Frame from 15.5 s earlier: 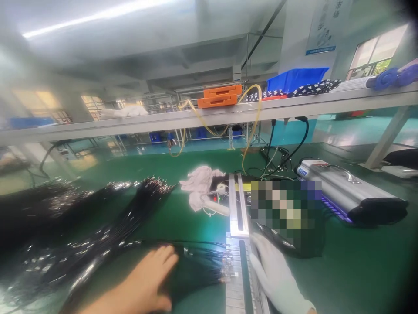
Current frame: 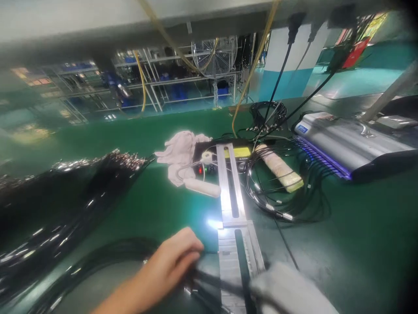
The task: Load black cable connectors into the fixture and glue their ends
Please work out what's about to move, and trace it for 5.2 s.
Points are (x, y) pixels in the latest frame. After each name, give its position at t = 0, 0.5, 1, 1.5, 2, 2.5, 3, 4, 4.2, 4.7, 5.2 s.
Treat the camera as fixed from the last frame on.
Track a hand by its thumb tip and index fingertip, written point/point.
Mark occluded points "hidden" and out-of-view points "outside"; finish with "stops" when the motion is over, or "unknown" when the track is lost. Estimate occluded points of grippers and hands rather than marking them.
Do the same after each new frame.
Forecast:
bundle of black cables: (140, 251) (143, 245) (143, 245) (143, 245) (143, 245) (143, 245) (143, 245) (143, 245) (143, 245) (134, 262) (147, 256)
black cable with metal connector: hidden (205, 233) (213, 235) (212, 233) (212, 234) (205, 240) stops
black cable with metal connector: hidden hidden hidden hidden hidden (191, 256) (210, 247) (208, 245) (207, 245) (203, 244) (203, 244)
left hand: (196, 250)/(200, 256) (213, 235)/(214, 240) (221, 241)/(220, 245) (218, 239)/(222, 238) (210, 239)/(221, 239) (194, 251)/(199, 248) (221, 249)/(226, 249) (214, 252)/(230, 246) (206, 273)/(213, 266) (196, 304)/(200, 304) (199, 309)/(208, 313)
right hand: (252, 300)/(244, 295) (261, 231)/(255, 238) (260, 231)/(254, 238) (260, 231)/(254, 238) (260, 232)/(253, 238) (260, 235)/(254, 241) (259, 234)/(253, 239) (258, 234)/(252, 238) (259, 235)/(253, 241) stops

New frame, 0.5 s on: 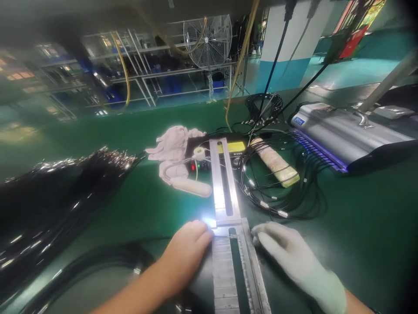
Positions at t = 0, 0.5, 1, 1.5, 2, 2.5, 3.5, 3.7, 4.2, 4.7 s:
bundle of black cables: (127, 256) (127, 256) (127, 256) (127, 256) (127, 256) (127, 256) (127, 256) (127, 256) (115, 276) (130, 268)
black cable with metal connector: hidden hidden hidden hidden (183, 259) (202, 249) (201, 247) (199, 247) (195, 247) (195, 247)
left hand: (205, 237)/(207, 242) (212, 244)/(213, 247) (210, 241)/(215, 239) (202, 241)/(214, 241) (185, 254)/(191, 251) (213, 252)/(219, 251) (207, 254)/(223, 247) (198, 277)/(206, 269) (188, 311)/(192, 311) outside

